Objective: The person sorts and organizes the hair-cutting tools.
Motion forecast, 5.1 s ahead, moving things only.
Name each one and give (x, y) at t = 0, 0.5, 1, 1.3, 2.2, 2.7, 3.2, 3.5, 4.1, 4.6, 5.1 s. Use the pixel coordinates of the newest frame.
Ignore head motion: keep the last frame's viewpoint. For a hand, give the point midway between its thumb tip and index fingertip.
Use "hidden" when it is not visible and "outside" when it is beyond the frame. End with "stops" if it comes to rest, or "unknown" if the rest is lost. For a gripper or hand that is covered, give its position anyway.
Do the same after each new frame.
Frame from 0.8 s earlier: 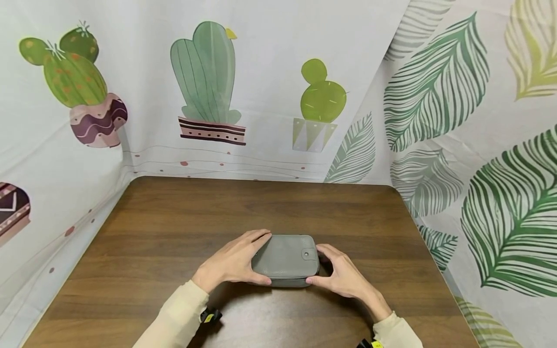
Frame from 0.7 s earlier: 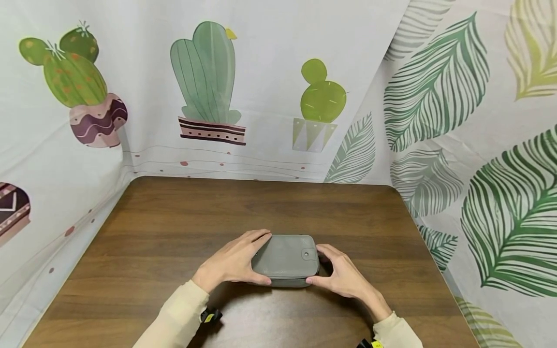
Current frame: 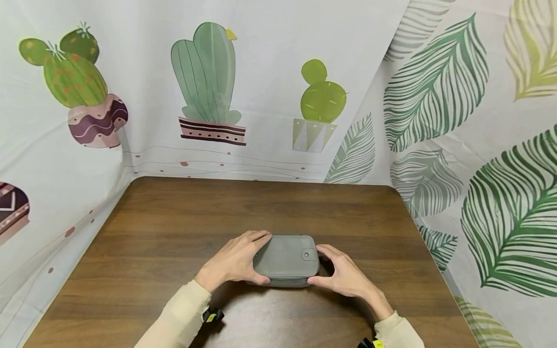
right hand: (305, 261) (314, 244) (306, 234) (299, 235) (297, 237) (299, 238) (302, 238) (303, 238) (304, 238) (306, 238) (308, 241)

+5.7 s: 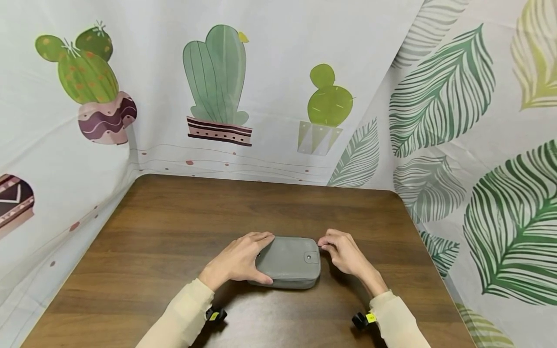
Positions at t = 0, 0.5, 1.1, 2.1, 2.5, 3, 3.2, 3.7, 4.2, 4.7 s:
right hand: (314, 246) (316, 250) (317, 255) (318, 270) (318, 276) (316, 283) (313, 285) (308, 284) (304, 285) (297, 286)

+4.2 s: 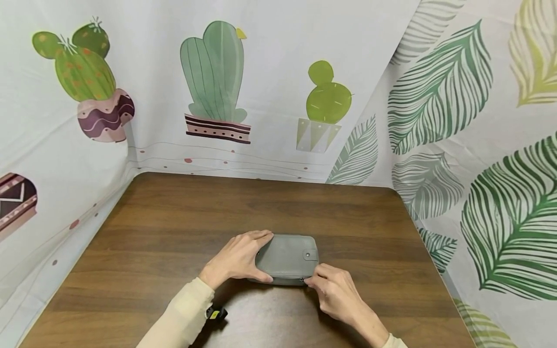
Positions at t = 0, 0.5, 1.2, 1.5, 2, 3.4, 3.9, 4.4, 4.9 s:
left hand: (267, 255) (266, 255) (266, 255) (266, 255) (266, 255) (267, 255) (267, 255) (272, 259) (272, 278)
right hand: (303, 282) (296, 283) (283, 282) (279, 284) (282, 283) (290, 257) (289, 256) unknown

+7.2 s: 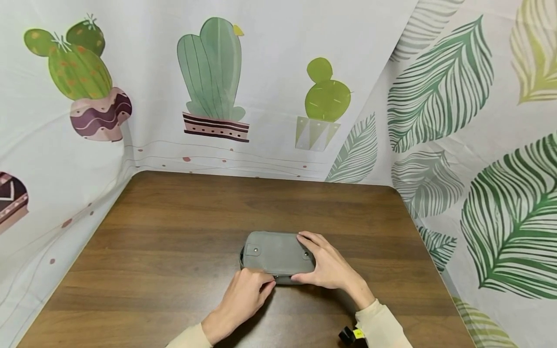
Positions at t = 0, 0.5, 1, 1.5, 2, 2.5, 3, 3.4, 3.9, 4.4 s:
left hand: (269, 283) (265, 287) (256, 285) (252, 282) (239, 282) (233, 278) (228, 267) (228, 256) (232, 241) (241, 231)

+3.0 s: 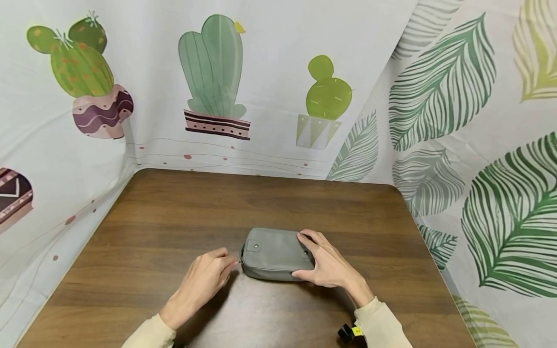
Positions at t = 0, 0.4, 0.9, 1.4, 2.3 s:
left hand: (229, 264) (228, 254) (233, 238) (241, 229) (255, 226)

